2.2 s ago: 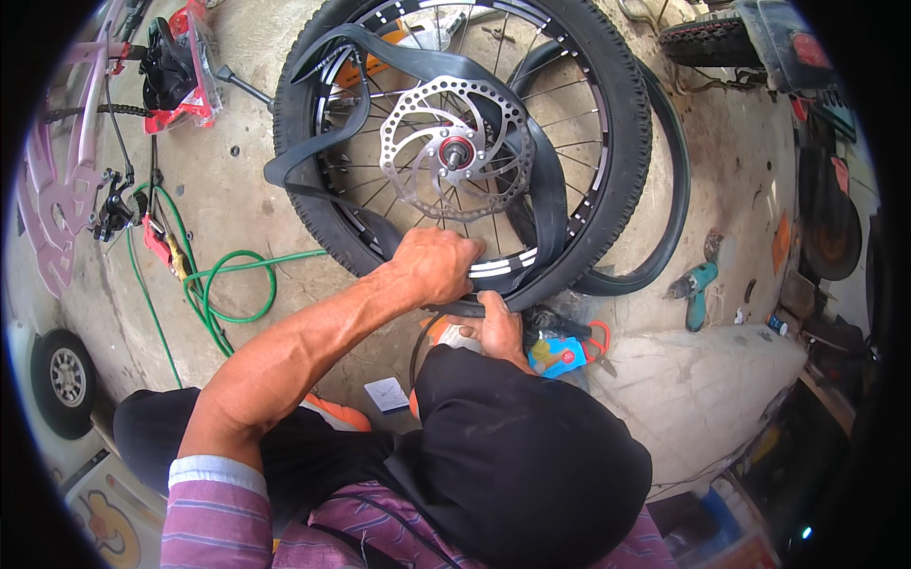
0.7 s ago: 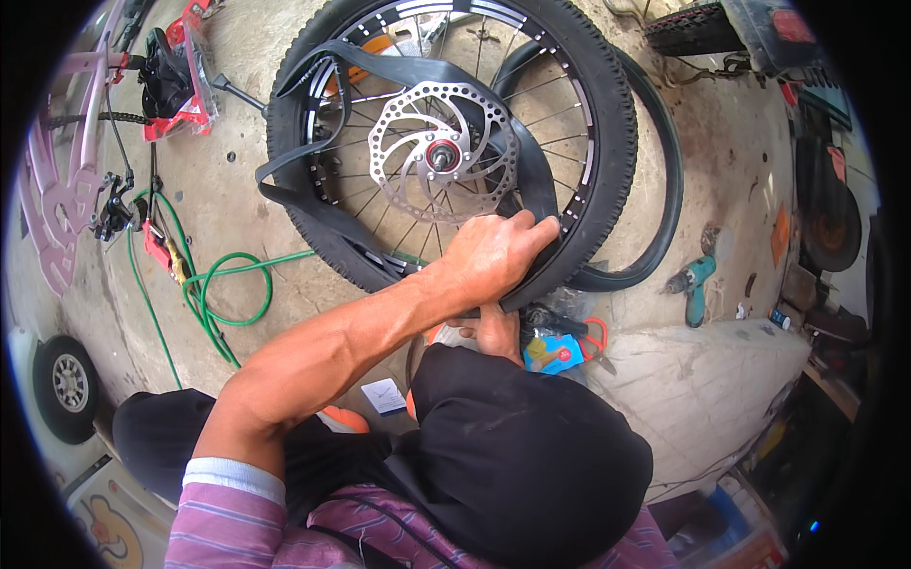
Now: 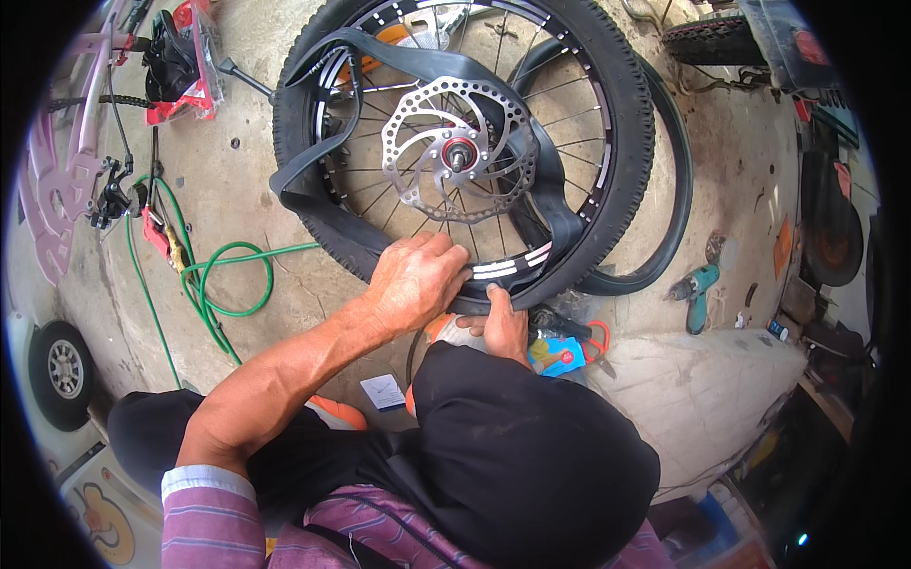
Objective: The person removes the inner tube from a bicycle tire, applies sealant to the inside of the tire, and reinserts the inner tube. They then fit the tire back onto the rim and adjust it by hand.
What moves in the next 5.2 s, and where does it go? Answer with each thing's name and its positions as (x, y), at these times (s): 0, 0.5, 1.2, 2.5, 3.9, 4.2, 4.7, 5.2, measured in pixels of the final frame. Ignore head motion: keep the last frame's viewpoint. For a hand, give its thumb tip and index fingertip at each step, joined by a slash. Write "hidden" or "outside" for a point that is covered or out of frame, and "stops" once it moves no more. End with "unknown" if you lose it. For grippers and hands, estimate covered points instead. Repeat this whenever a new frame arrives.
bicycle wheel with black tire and disc rotor: (463, 147) (469, 149) (465, 144) (460, 144) (451, 141) (450, 129) stops
flat black inner tube: (434, 64) (443, 65) (436, 68) (431, 66) (423, 72) (417, 63) (392, 56) (379, 61)
left hand: (459, 272)/(455, 260) (469, 270)/(445, 272) (483, 269)/(460, 268) (487, 269)/(465, 266) (504, 237)/(494, 242) (475, 252)/(474, 239) (388, 274)/(389, 263) (366, 271)/(371, 236)
right hand: (492, 283)/(476, 284) (497, 282)/(475, 292) (512, 283)/(505, 302) (518, 274)/(513, 278) (509, 281)/(506, 289) (515, 274)/(511, 293) (447, 316)/(441, 277) (457, 310)/(452, 280)

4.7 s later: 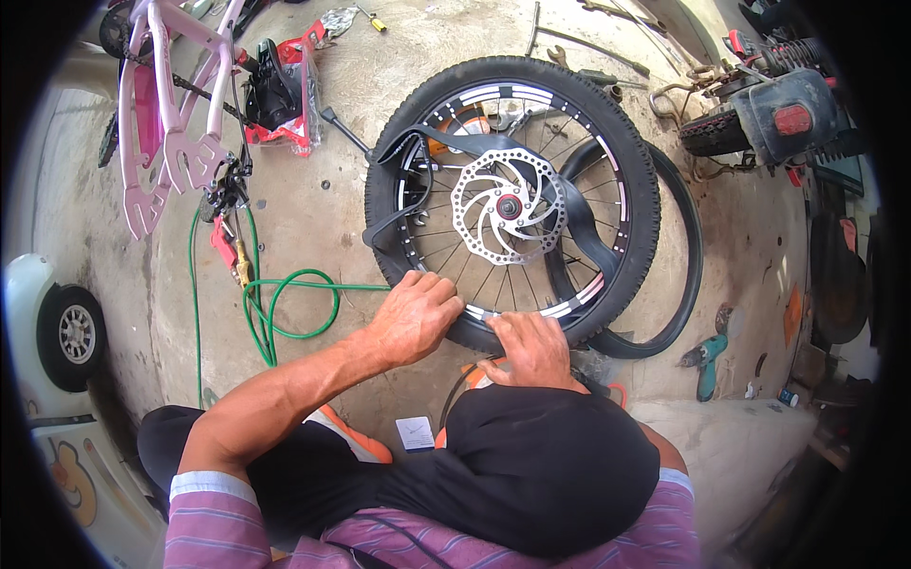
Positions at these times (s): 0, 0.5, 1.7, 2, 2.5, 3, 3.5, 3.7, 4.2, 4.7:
flat black inner tube: (477, 144) (467, 146) (457, 164) (458, 171) (454, 115) (471, 134) (469, 138) (469, 138) (469, 144) (468, 150)
left hand: (449, 318)/(452, 309) (431, 314)/(441, 285) (449, 341)/(459, 314) (465, 339)/(470, 310) (371, 130)/(352, 128) (481, 357)/(517, 312) (477, 354)/(489, 327) (467, 359)/(486, 324) (462, 347)/(465, 321) (447, 332)/(468, 312)
right hand: (492, 361)/(495, 325) (499, 359)/(500, 331) (513, 361)/(522, 333) (496, 359)/(507, 329) (520, 361)/(528, 328) (538, 360)/(538, 334) (527, 362)/(531, 328) (508, 363)/(520, 331) (511, 358)/(520, 322) (502, 356)/(514, 321)

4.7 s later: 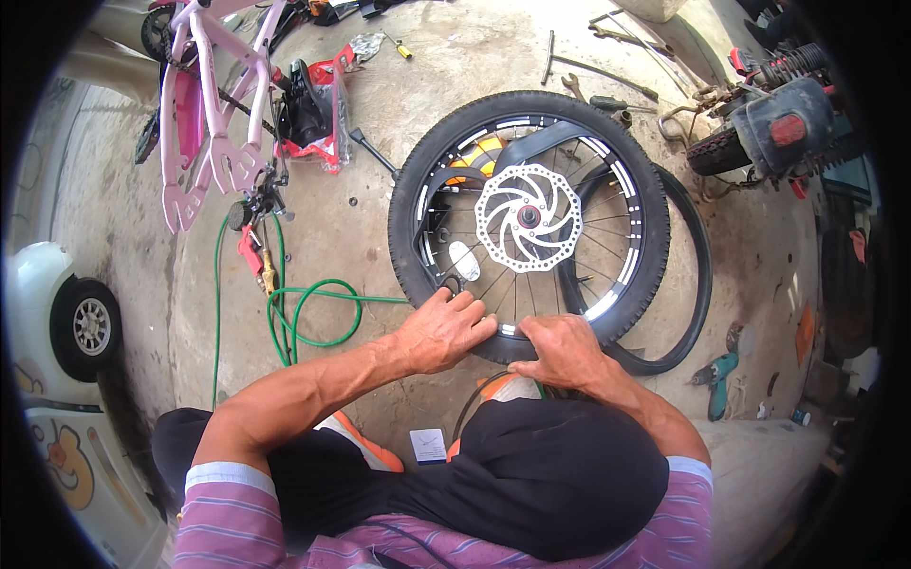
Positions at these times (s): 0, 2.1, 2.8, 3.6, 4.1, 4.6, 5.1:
flat black inner tube: (487, 172) (471, 183) (467, 190) (458, 199) (439, 214) (426, 225) (428, 242)
left hand: (465, 344)/(485, 324) (447, 356)/(448, 334) (478, 361)/(490, 335) (458, 357)/(476, 329) (467, 367)/(483, 337) (461, 362)/(473, 334) (458, 343)/(477, 324)
right hand: (516, 367)/(528, 334) (521, 369)/(513, 335) (502, 369)/(511, 337) (506, 373)/(511, 339) (506, 372)/(517, 339) (505, 374)/(515, 338) (518, 374)/(527, 336)

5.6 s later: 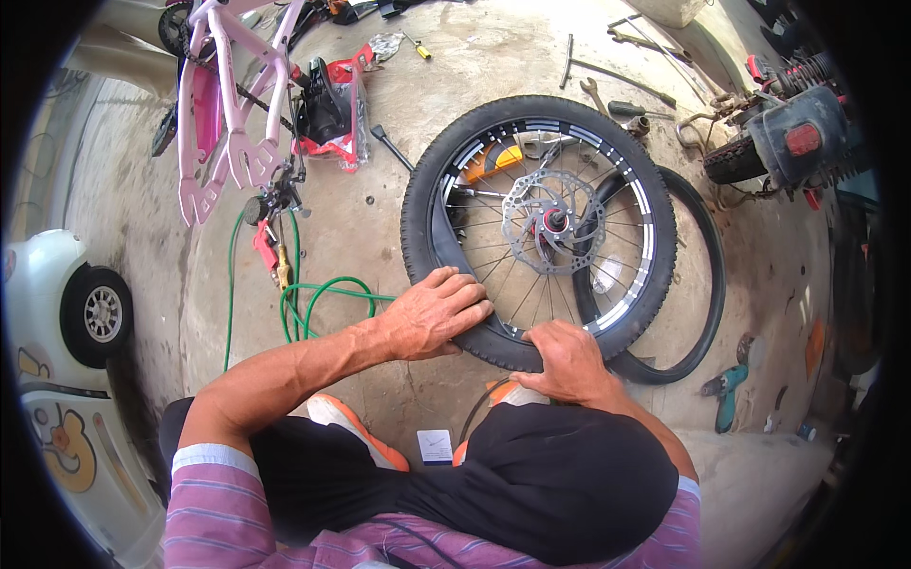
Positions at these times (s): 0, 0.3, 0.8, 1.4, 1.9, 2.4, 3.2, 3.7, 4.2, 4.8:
flat black inner tube: (447, 245) (443, 267) hidden hidden hidden hidden hidden hidden hidden hidden
left hand: (455, 352)/(493, 306) (464, 353)/(472, 323) (460, 358)/(481, 325) (461, 357)/(476, 327) (467, 343)/(472, 330) (473, 365)/(481, 342) (488, 369)/(490, 348) (555, 366)/(544, 349) (587, 312)/(586, 302) (629, 295)/(623, 307)
right hand: (517, 374)/(530, 341) (521, 376)/(532, 342) (512, 377)/(521, 344) (512, 375)/(522, 351) (521, 379)/(529, 345) (521, 379)/(533, 356) (554, 374)/(570, 352) (578, 332)/(588, 318) (587, 327)/(591, 310) (569, 331)/(588, 314)

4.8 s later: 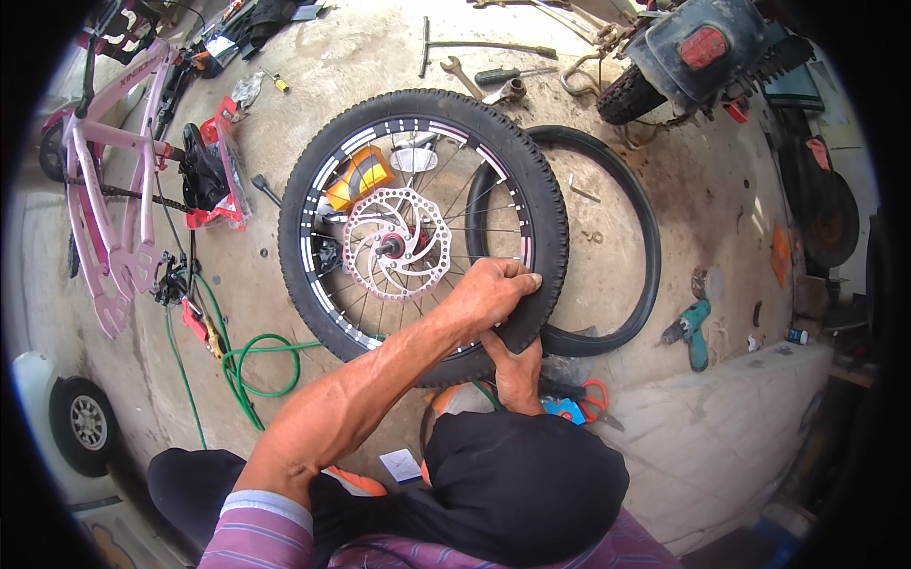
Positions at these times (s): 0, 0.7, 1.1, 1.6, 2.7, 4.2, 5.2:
bicycle wheel with black tire and disc rotor: (416, 240) (374, 228) (305, 231) (291, 232) (363, 197) (374, 198) (423, 168)
left hand: (533, 279)/(531, 292) (332, 174)/(332, 20) (234, 228)/(212, 114) (213, 211)/(214, 149) (240, 207)/(223, 161) (273, 181)/(288, 38) (347, 74)/(342, 19)
right hand: (482, 331)/(503, 306) (500, 305)/(512, 253) (500, 207)/(504, 115) (457, 189)/(469, 99) (541, 180)/(586, 95) (606, 252)/(643, 161) (572, 125)/(618, 61)

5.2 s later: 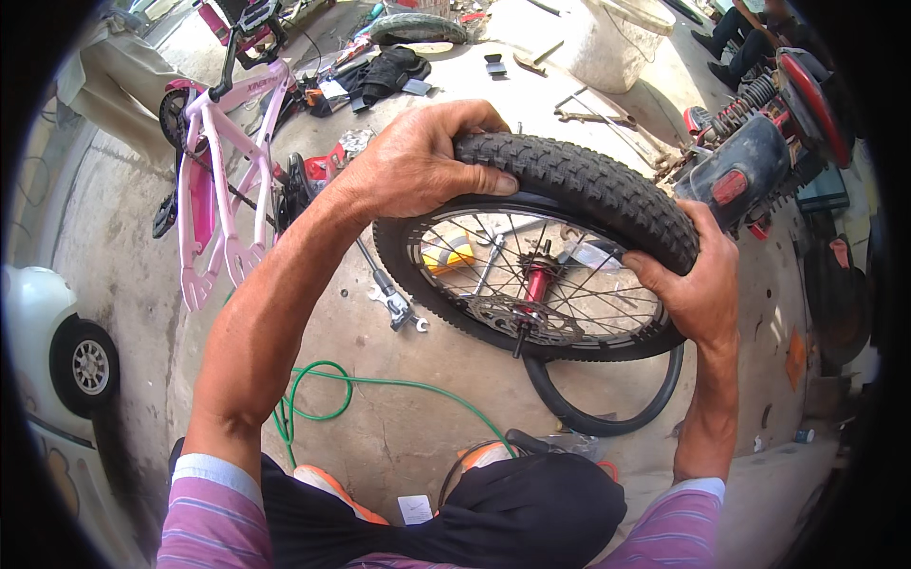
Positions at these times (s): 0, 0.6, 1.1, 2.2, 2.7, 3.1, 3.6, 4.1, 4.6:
bicycle wheel with black tire and disc rotor: (538, 265) (560, 268) (571, 274) (549, 290) (551, 305) (509, 309) (534, 298) stops
left hand: (504, 187)/(501, 141) (488, 213)/(479, 154) (455, 245)/(453, 198) (502, 249)/(482, 179) (480, 255)/(467, 217) (552, 258)/(549, 192) (519, 254)/(517, 186) (530, 242)/(518, 173) (512, 243)/(492, 198)
right hand: (633, 253)/(668, 208) (671, 269)/(701, 230) (692, 288)/(718, 256) (610, 246)/(635, 187) (614, 274)/(647, 203) (599, 267)/(608, 193) (607, 266)/(625, 205) (582, 249)/(615, 204) (588, 253)/(625, 211)

